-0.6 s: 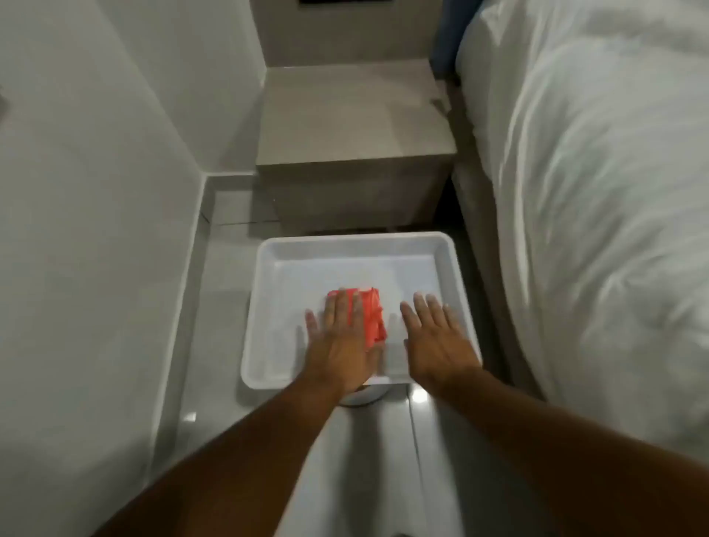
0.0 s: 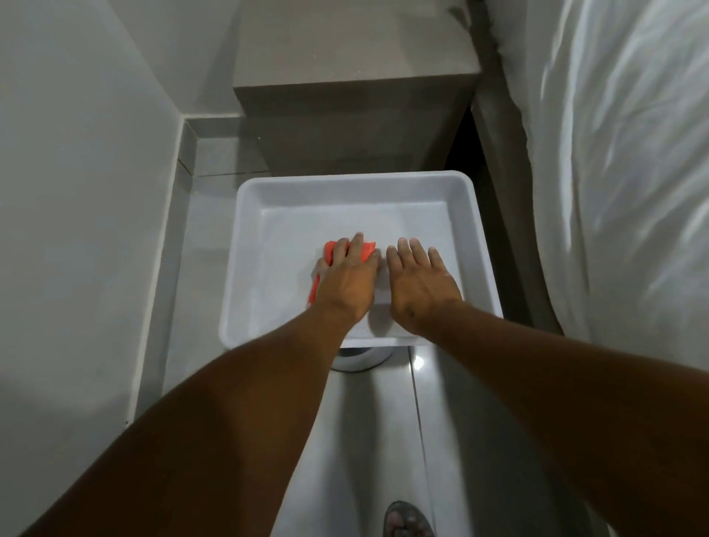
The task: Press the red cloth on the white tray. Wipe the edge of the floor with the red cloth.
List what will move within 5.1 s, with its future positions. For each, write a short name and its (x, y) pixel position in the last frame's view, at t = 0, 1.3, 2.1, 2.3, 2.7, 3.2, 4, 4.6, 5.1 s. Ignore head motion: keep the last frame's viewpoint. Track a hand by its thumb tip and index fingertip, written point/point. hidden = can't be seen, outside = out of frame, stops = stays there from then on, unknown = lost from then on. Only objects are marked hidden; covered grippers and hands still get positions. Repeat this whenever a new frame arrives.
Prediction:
red cloth: (342, 270) outside (172, 458) (170, 470) (179, 425) (175, 458) (184, 456) (183, 410) (185, 420)
left hand: (374, 286)/(378, 245) outside (176, 470)/(171, 442) (172, 485)/(167, 459) (183, 436)/(176, 412) (180, 467)/(172, 440) (189, 472)/(192, 440) (192, 416)/(189, 394) (201, 424)/(208, 398)
right hand: (397, 285)/(392, 242) outside/(267, 499) (252, 503)/(267, 452) stops

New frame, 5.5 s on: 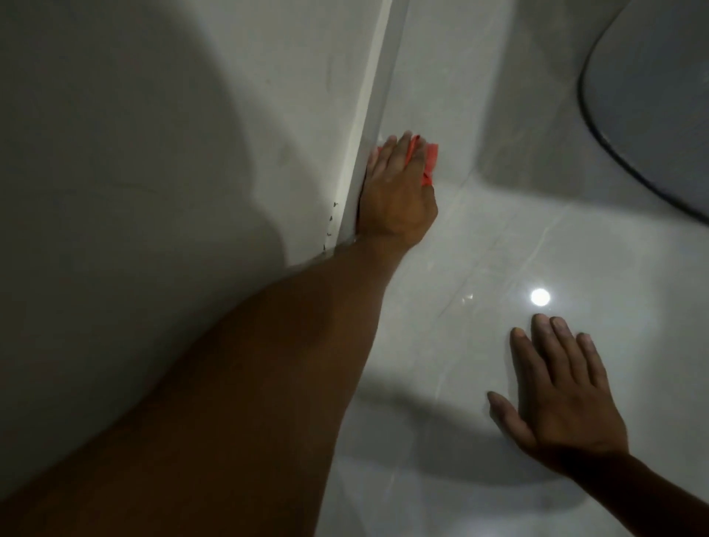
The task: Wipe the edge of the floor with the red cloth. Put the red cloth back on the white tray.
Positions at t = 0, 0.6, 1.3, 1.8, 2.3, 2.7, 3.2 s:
red cloth: (404, 164) (377, 323) (408, 166) (388, 270) (356, 402) (371, 391) hidden
left hand: (420, 174)/(413, 146) (401, 334)/(397, 293) (419, 176)/(424, 144) (408, 279)/(412, 249) (372, 409)/(377, 378) (374, 420)/(384, 372) unknown

